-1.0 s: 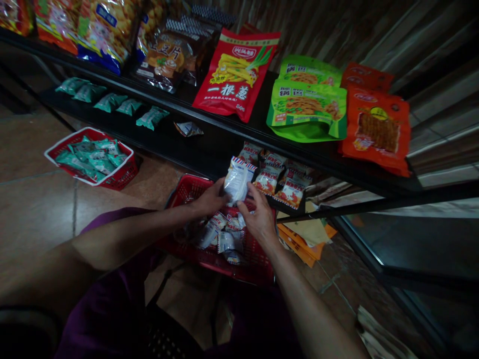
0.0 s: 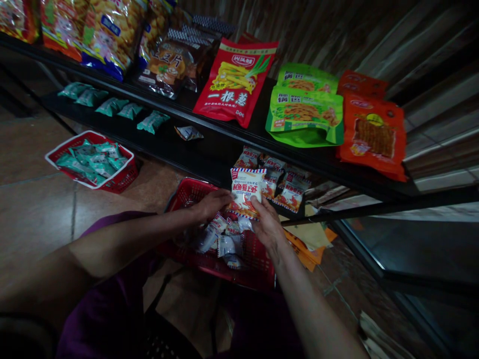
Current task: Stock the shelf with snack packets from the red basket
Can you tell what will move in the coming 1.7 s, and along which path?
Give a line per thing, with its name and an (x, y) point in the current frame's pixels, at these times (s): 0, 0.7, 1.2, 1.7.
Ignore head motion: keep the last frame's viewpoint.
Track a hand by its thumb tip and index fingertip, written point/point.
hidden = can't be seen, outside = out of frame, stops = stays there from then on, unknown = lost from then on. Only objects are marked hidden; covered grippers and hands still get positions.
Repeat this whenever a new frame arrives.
white and orange snack packet with striped edges: (246, 192) (231, 194) (239, 186) (247, 170)
left hand: (233, 197)/(233, 197) (227, 183)/(224, 186) (233, 189)/(227, 183) (240, 179)/(239, 168)
right hand: (250, 197)/(250, 191) (239, 202)/(237, 199) (242, 196)/(244, 195) (248, 182)/(255, 172)

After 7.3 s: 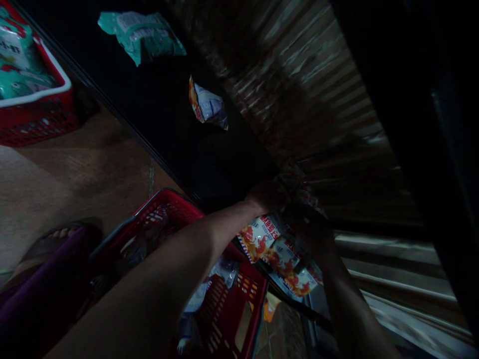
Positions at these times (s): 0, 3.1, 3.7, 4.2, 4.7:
white and orange snack packet with striped edges: (259, 234) (271, 233) (269, 230) (266, 228) (278, 228)
left hand: (284, 196)/(280, 198) (286, 206)/(279, 207) (289, 204)/(279, 203) (275, 204)/(273, 197) (274, 216)/(274, 207)

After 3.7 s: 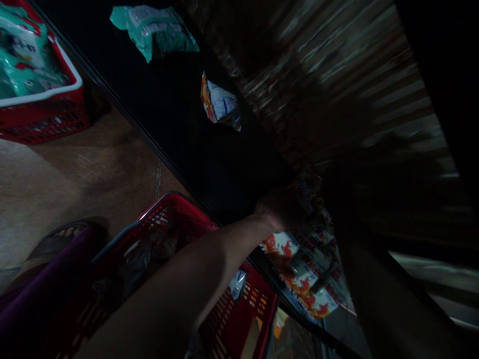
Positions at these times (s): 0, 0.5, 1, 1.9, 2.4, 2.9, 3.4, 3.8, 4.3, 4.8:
white and orange snack packet with striped edges: (283, 242) (280, 241) (296, 242) (287, 241) (285, 238) (286, 237) (281, 234) stops
left hand: (307, 215)/(295, 213) (291, 214)/(289, 207) (290, 229)/(290, 218) (312, 225)/(299, 223) (309, 224)/(295, 217) (310, 222)/(296, 214) (296, 218)/(288, 215) (299, 217)/(286, 213) (303, 219)/(287, 215) (302, 221)/(291, 215)

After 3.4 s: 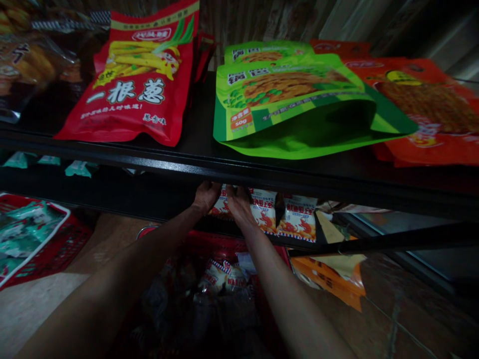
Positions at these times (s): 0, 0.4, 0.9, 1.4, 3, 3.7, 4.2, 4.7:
left hand: (219, 184)/(221, 186) (220, 182)/(219, 186) (220, 182)/(219, 186) (220, 183)/(221, 184) (212, 195)/(208, 185) (212, 209)/(211, 191) (213, 210)/(211, 193) unknown
right hand: (229, 185)/(226, 186) (230, 186)/(229, 185) (229, 186)/(228, 185) (229, 187)/(227, 187) (249, 187)/(241, 185) (240, 202)/(233, 194) (235, 206)/(230, 197) (235, 208)/(230, 197)

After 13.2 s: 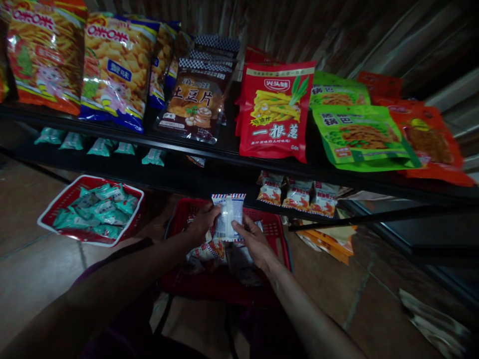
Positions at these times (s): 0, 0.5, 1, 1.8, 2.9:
white and orange snack packet with striped edges: (228, 217) (227, 222) (226, 208) (219, 201) (245, 230)
left hand: (222, 206)/(224, 209) (227, 209)/(227, 211) (221, 194)/(223, 199) (226, 200)/(224, 192) (245, 244)/(243, 229)
right hand: (233, 222)/(232, 215) (233, 227)/(232, 218) (232, 214)/(232, 204) (229, 224)/(228, 206) (253, 206)/(254, 208)

